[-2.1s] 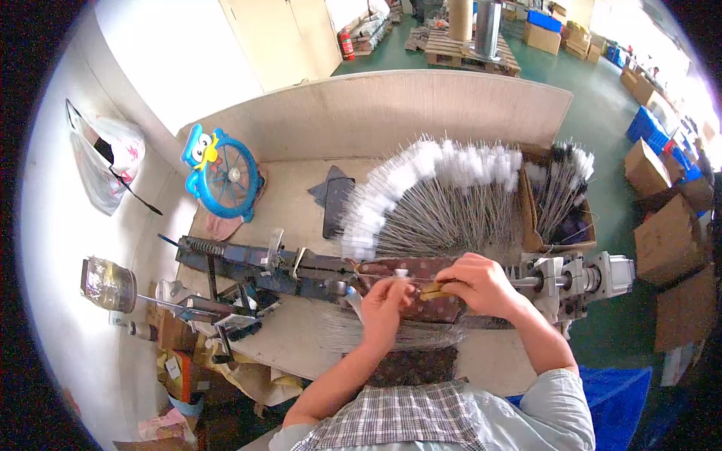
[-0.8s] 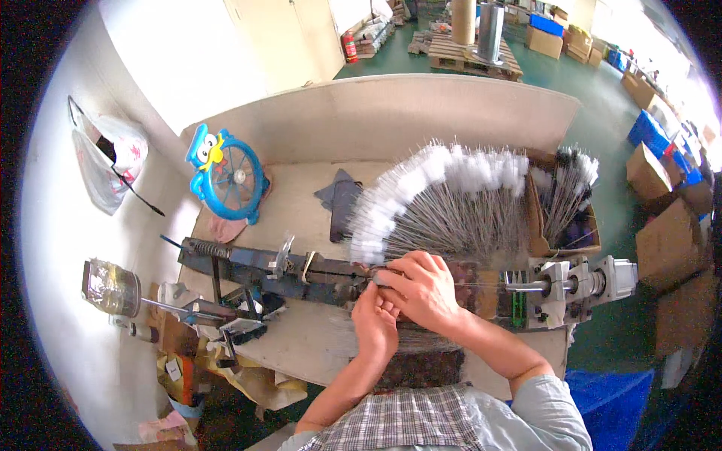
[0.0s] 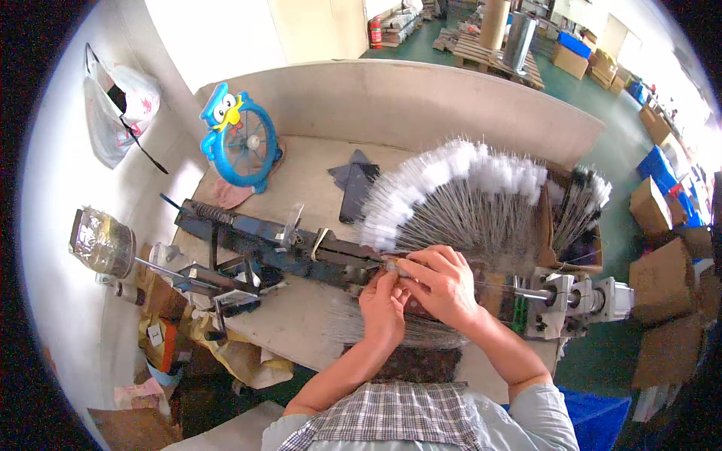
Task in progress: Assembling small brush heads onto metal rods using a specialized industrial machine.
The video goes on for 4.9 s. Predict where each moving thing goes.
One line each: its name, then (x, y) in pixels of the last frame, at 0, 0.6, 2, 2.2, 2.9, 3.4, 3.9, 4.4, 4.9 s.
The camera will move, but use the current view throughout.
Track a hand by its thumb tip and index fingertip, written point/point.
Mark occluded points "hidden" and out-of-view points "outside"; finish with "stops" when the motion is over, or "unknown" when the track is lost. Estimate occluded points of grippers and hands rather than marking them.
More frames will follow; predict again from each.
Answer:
small yellow bristle guide tool: (391, 266) (395, 268) (398, 270) (399, 274) (401, 280) stops
white clamp lever handle: (399, 296) (399, 296) (399, 296) (399, 296) (399, 296) (399, 296) (347, 280) (313, 283) hidden
white bristle tuft: (390, 266) (396, 267) (400, 266) (407, 272) (423, 271) (423, 271) (423, 271) (423, 271) hidden
metal wire brush rod: (483, 284) hidden (425, 275) (428, 280) (461, 277) (461, 277) (461, 277) (461, 277) hidden
metal wire brush rod: hidden hidden hidden hidden hidden hidden hidden (476, 238) (439, 268)
left hand: (391, 274)/(395, 269) (380, 271)/(391, 271) (367, 269)/(392, 263) (356, 272)/(394, 266) (202, 320)/(215, 321) (265, 315)/(273, 310) (325, 263)/(357, 274) (470, 302)/(470, 297) (432, 234)/(433, 228)
right hand: (408, 283)/(406, 265) (403, 281)/(403, 264) (429, 284)/(428, 273) (433, 292)/(429, 283) (450, 332)/(450, 325) (470, 333)/(466, 325) (481, 340)/(478, 331) (534, 285)/(527, 269) (489, 289)/(488, 284)

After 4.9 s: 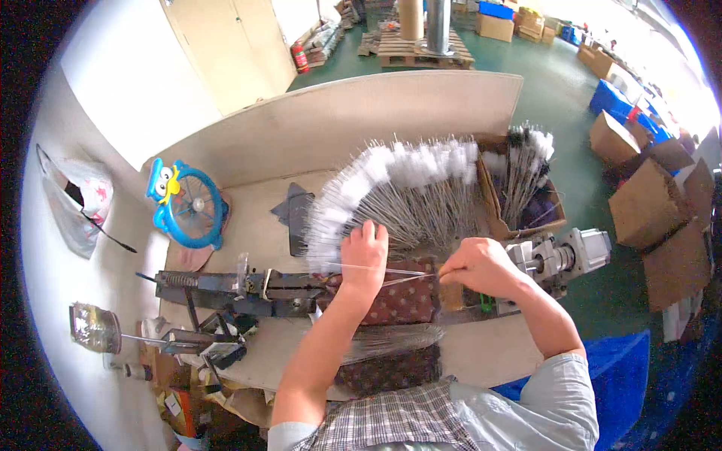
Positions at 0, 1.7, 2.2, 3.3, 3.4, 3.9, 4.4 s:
small yellow bristle guide tool: (356, 295) (356, 295) hidden hidden (363, 304) (378, 313) (393, 282)
white clamp lever handle: hidden (347, 317) (296, 318) (333, 318) stops
white bristle tuft: hidden hidden hidden hidden hidden (252, 334) (378, 286)
left hand: (377, 243)/(377, 237) (340, 308)/(344, 314) (284, 306)/(315, 318) (309, 320)/(305, 319) (266, 332)/(271, 332) (254, 337)/(258, 337) (379, 290)/(384, 289)
right hand: (443, 282)/(442, 276) (366, 293)/(367, 291) (343, 286)/(340, 285) (376, 304)/(373, 301) (378, 306)/(372, 301) (397, 312)/(378, 303) (405, 285)/(401, 273)

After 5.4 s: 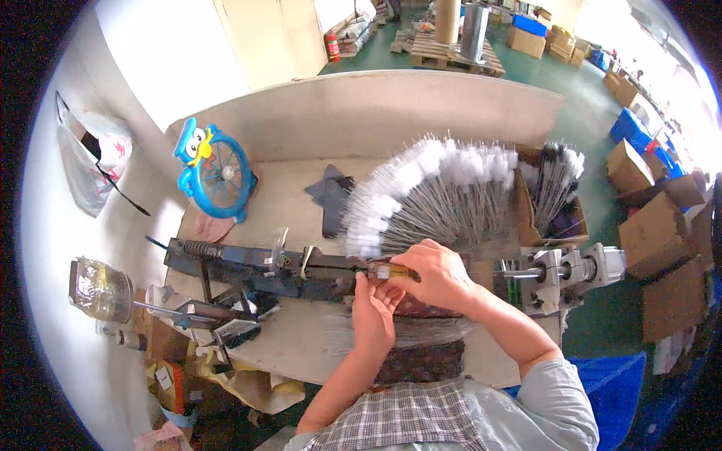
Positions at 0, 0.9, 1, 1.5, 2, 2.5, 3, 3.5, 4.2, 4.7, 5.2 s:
white clamp lever handle: (377, 305) (377, 305) (377, 305) (377, 305) (377, 305) (377, 305) (377, 305) (377, 305) (377, 305) (365, 296) (329, 300)
white bristle tuft: (382, 272) (383, 272) (382, 271) (383, 271) (383, 272) (389, 272) (394, 271) (403, 272) stops
left hand: (362, 274)/(387, 273) (381, 278)/(381, 273) (378, 279)/(379, 274) (388, 278)/(386, 275) (382, 277)/(382, 273) (374, 276)/(384, 270) (362, 285)/(377, 274) (224, 352)/(233, 347) (307, 332)/(314, 330) (350, 287)/(374, 294) (481, 280)/(485, 258)
right hand: (397, 280)/(398, 262) (398, 285)/(393, 270) (398, 286)/(392, 269) (406, 284)/(402, 266) (399, 284)/(395, 268) (407, 282)/(406, 266) (426, 285)/(425, 275) (446, 332)/(445, 327) (463, 319)/(462, 316) (461, 318)/(463, 314) (461, 326)/(452, 316)

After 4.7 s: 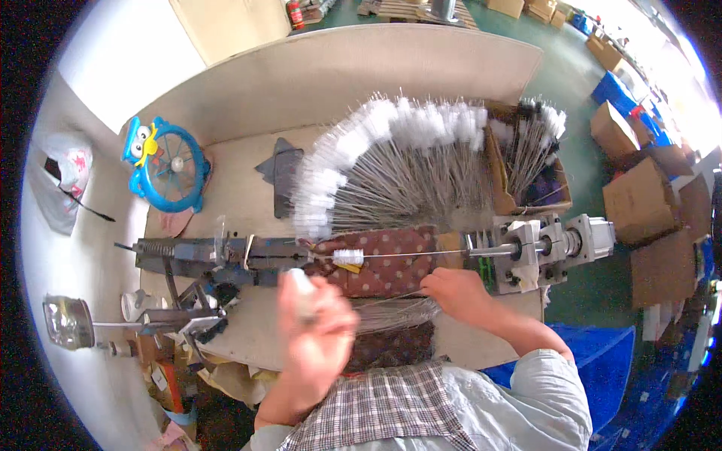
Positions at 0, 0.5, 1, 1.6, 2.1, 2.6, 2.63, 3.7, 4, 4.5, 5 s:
white clamp lever handle: (302, 289) (264, 297) (264, 297) (264, 297) (264, 297) (264, 297) (264, 297) (264, 297) (264, 297) (328, 295) (316, 287)
metal wire brush rod: (398, 254) (394, 247) (385, 216) hidden hidden hidden hidden hidden hidden hidden hidden
metal wire brush rod: hidden hidden hidden hidden hidden hidden hidden (375, 258) (385, 252) (390, 252) (390, 249)
left hand: (287, 280)/(311, 286) (440, 258)/(443, 233) (421, 234)/(422, 230) (417, 231)/(418, 216) (426, 177)/(415, 179) (420, 181)/(416, 192) (421, 181)/(415, 191) (345, 303)/(351, 301) (279, 292)/(305, 295) (330, 279)/(331, 291) (342, 285)/(328, 284)
right hand: (427, 296)/(428, 291) (428, 304)/(416, 293) (435, 307)/(427, 297) (433, 300)/(424, 290) (433, 305)/(434, 299) (434, 309)/(433, 304) (435, 309)/(434, 304) (346, 268)/(344, 262) (319, 256)/(326, 254) (331, 259)/(332, 253) (351, 266)/(341, 254)

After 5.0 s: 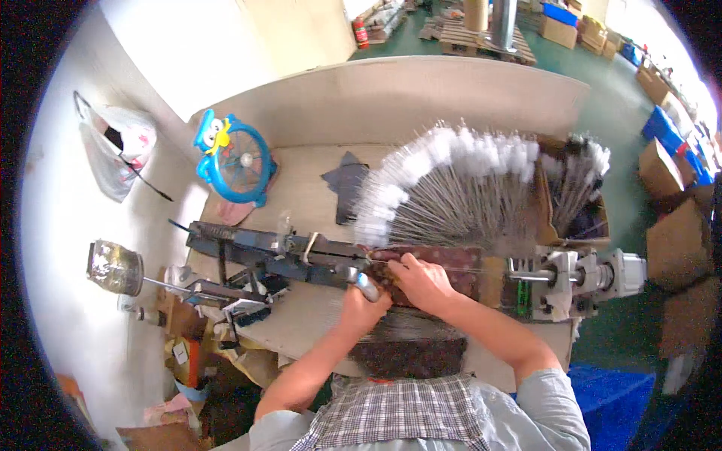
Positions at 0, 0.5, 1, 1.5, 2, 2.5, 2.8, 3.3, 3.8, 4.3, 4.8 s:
small yellow bristle guide tool: (384, 277) (400, 282) (398, 288) (437, 269) (392, 255) (393, 264) (391, 262) stops
white bristle tuft: hidden (262, 299) (277, 295) (427, 264) (383, 264) (370, 265) (375, 262) (382, 262) (372, 266) stops
left hand: (390, 293)/(377, 290) (268, 300)/(279, 301) (293, 306)/(298, 305) (422, 271)/(426, 270) (383, 267)/(390, 271) (364, 261)/(394, 263) (366, 264)/(380, 265) (386, 265)/(388, 266) (380, 265)/(379, 268) stops
right hand: (402, 276)/(394, 264) (416, 287)/(405, 275) (423, 288)/(406, 274) (450, 274)/(447, 262) (404, 256)/(404, 246) (400, 263)/(402, 257) (387, 270)/(388, 251) (414, 276)/(406, 263) (400, 275)/(394, 261) stops

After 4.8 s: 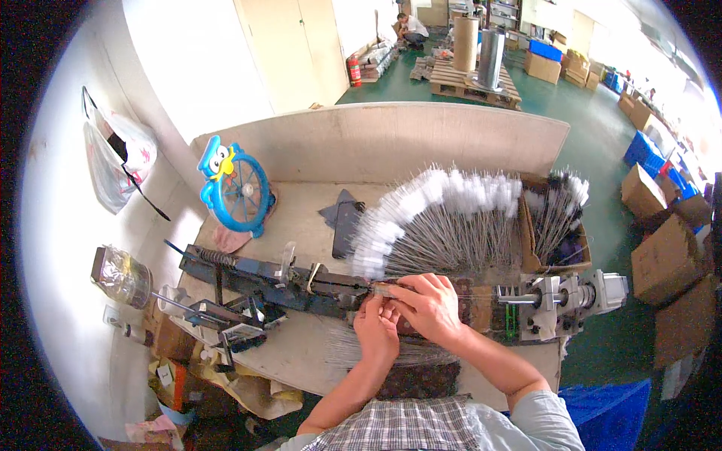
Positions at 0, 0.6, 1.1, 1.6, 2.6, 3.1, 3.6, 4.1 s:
small yellow bristle guide tool: (385, 291) (388, 293) (389, 297) (397, 299) (397, 299) (397, 299) (397, 299) hidden
white clamp lever handle: (371, 322) (371, 322) (371, 322) (371, 322) (384, 313) (335, 309) stops
white bristle tuft: (384, 290) (382, 287) (400, 286) (412, 292) (412, 292) (412, 292) (409, 267) hidden
metal wire brush rod: hidden hidden (439, 295) (448, 294) (448, 294) (448, 294) (448, 275) hidden
metal wire brush rod: hidden hidden hidden hidden hidden (507, 218) (496, 244) (430, 293)
left hand: (378, 297)/(379, 296) (384, 296)/(385, 292) (354, 300)/(382, 292) (265, 342)/(274, 342) (393, 311)/(407, 320) (420, 338)/(432, 351) (488, 291)/(483, 289) (413, 317)/(412, 302)
right hand: (397, 304)/(394, 289) (399, 302)/(399, 286) (418, 305)/(417, 298) (454, 343)/(453, 336) (471, 351)/(465, 342) (543, 288)/(538, 278) (504, 282)/(504, 278) (456, 300)/(455, 293)

